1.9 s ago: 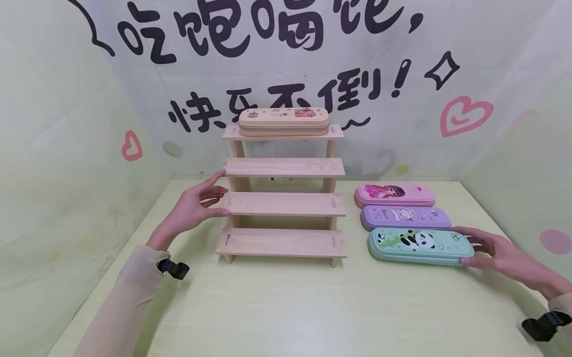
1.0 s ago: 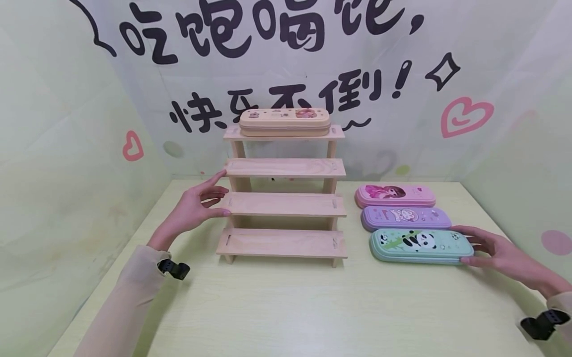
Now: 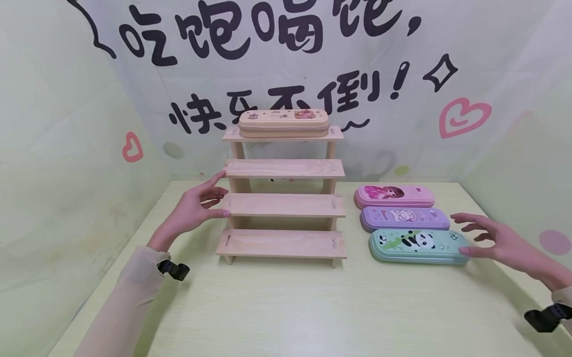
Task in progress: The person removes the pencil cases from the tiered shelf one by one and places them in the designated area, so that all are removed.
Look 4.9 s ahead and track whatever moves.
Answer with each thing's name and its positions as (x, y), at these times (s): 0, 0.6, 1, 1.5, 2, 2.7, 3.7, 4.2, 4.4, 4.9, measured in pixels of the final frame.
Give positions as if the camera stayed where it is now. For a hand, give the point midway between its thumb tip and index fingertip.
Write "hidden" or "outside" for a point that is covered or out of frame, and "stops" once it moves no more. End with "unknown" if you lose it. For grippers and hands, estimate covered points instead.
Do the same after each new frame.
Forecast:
right hand: (459, 234) (419, 208) (387, 189) (363, 163) (346, 139) (324, 120) stops

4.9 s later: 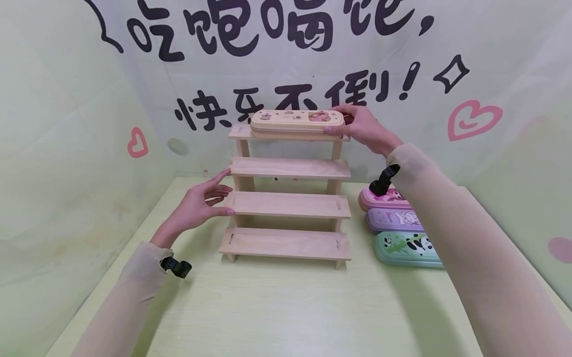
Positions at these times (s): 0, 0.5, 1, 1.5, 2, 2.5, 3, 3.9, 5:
peach cartoon pencil case: (298, 123) (302, 127) (310, 135) (319, 147) (331, 163) (346, 179) (367, 197) (424, 244) (446, 282)
right hand: (328, 119) (334, 124) (343, 132) (353, 146) (366, 164) (381, 180) (405, 200) (468, 249) (492, 281)

